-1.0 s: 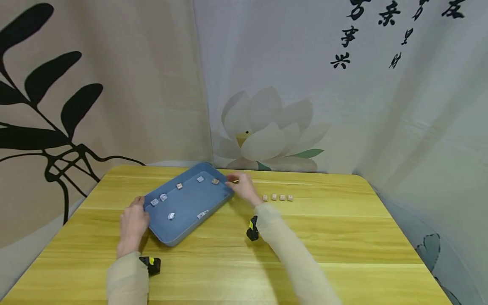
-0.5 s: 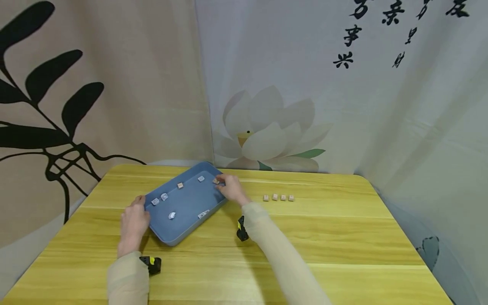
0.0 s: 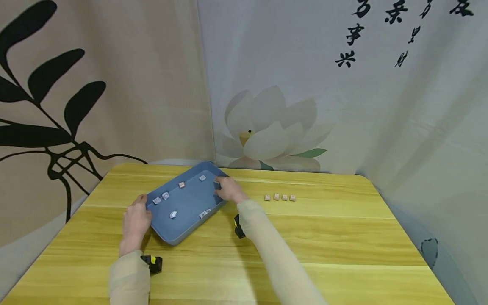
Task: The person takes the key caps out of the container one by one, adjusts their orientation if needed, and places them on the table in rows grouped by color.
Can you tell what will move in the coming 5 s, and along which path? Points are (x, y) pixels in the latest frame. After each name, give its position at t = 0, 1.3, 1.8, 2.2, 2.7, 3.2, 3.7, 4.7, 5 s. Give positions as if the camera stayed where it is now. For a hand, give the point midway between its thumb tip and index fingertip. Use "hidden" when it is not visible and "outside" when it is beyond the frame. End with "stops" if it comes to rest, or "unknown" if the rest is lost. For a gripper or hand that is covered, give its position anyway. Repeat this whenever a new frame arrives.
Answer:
pink keycap: hidden (218, 182) (225, 180) (228, 179) (246, 175) (271, 178) (294, 188) (301, 198) (302, 198)
right hand: (210, 184) (213, 181) (222, 177) (224, 178) (240, 175) (266, 177) (288, 188) (295, 198) (295, 197)

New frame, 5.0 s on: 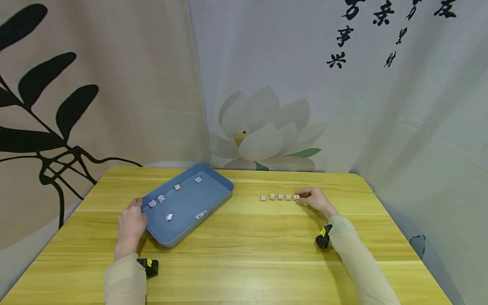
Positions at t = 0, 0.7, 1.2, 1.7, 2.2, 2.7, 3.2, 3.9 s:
blue plastic tray: (187, 204) (187, 204) (187, 204) (186, 205) (190, 209) (192, 213) stops
pink keycap: (177, 187) (177, 187) (177, 187) (177, 187) (177, 187) (177, 187) (183, 194) (189, 204)
right hand: (291, 196) (255, 171) (201, 180) (185, 192) (183, 196) (179, 199) (179, 201) (185, 204)

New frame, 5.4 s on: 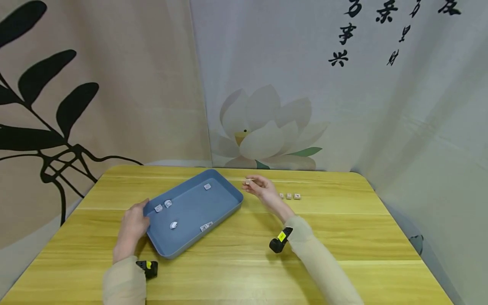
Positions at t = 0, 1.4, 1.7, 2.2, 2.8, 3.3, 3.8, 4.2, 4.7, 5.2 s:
pink keycap: (248, 183) (295, 187) (302, 188) (307, 193) stops
right hand: (242, 180) (290, 187) (296, 188) (302, 192) (301, 195) (303, 194) (289, 179) (249, 180) (208, 205) (203, 220)

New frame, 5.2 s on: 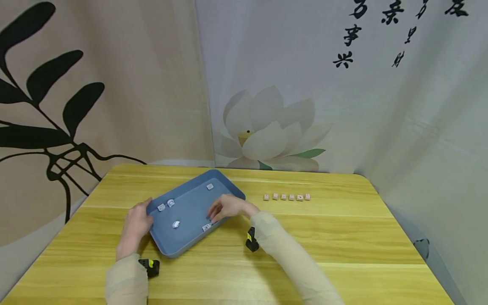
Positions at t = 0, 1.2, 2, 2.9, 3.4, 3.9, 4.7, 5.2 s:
white keycap: (210, 225) (216, 207) (233, 196) (258, 200) (266, 202) (268, 203) (267, 208) (266, 208)
right hand: (206, 219) (208, 205) (225, 198) (250, 202) (259, 201) (261, 203) (262, 209) (263, 209)

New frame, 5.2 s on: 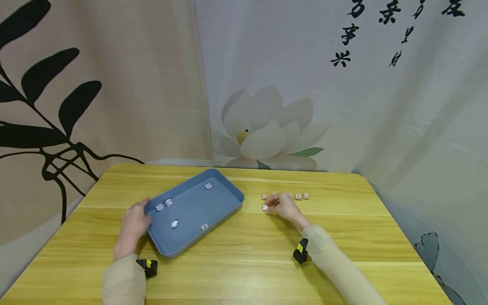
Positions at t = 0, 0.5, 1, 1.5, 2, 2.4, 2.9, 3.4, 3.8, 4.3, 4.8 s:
white keycap: (204, 227) (204, 227) (204, 227) (203, 227) (206, 218) (208, 207) (224, 199) (230, 200) (236, 197) (246, 198) (260, 201)
right hand: (261, 208) (238, 194) (200, 217) (198, 225) (199, 218) (201, 207) (214, 202) (222, 202) (226, 198) (237, 199) (254, 203)

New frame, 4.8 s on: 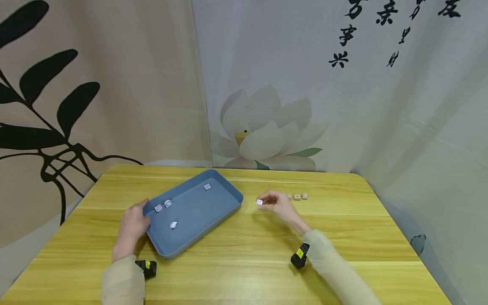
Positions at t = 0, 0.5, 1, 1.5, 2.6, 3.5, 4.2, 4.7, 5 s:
white keycap: (259, 202) (272, 204) (273, 208) stops
white keycap: (173, 225) (173, 225) (173, 225) (173, 225) (173, 225) (173, 225) (173, 221) (183, 211) (194, 208)
right hand: (253, 203) (266, 204) (268, 208) (268, 208) (208, 201) (163, 222) (167, 220) (177, 211) (188, 207)

